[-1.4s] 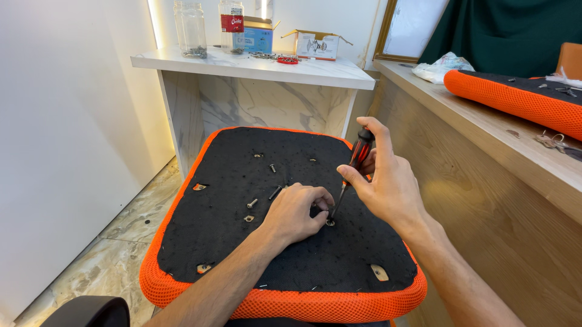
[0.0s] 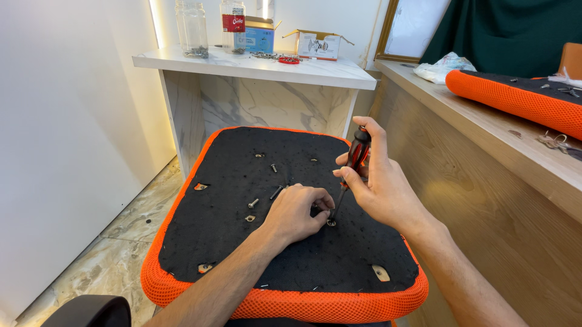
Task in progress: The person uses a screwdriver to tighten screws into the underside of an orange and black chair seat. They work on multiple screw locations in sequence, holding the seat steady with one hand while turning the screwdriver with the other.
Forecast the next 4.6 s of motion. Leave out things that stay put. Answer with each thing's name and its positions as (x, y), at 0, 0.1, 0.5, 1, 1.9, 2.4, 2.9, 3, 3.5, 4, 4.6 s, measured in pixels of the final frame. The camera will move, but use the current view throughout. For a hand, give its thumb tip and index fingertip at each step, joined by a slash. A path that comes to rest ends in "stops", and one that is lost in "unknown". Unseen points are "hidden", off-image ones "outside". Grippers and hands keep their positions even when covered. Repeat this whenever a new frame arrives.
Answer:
right hand: (340, 168)/(357, 117) (339, 173)/(363, 124) (345, 177)/(368, 127) (345, 169)/(372, 121) (342, 173)/(364, 118) (344, 175)/(374, 127) (346, 169)/(364, 116) (343, 172)/(360, 116) (342, 179)/(365, 124) (340, 173)/(350, 121) (337, 179)/(361, 126)

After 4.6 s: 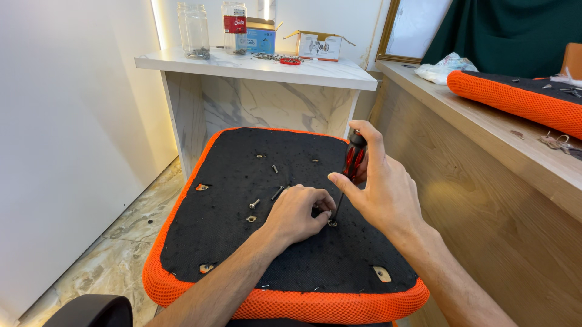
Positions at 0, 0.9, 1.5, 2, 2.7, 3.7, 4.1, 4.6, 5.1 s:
left hand: (326, 214)/(331, 209) (326, 214)/(331, 210) (321, 209)/(320, 190) (328, 212)/(322, 196) stops
right hand: (338, 179)/(362, 126) (347, 171)/(369, 118) (348, 178)/(372, 127) (346, 171)/(372, 122) (346, 169)/(368, 118) (346, 174)/(375, 128) (341, 177)/(368, 125) (341, 170)/(359, 115) (346, 171)/(374, 125)

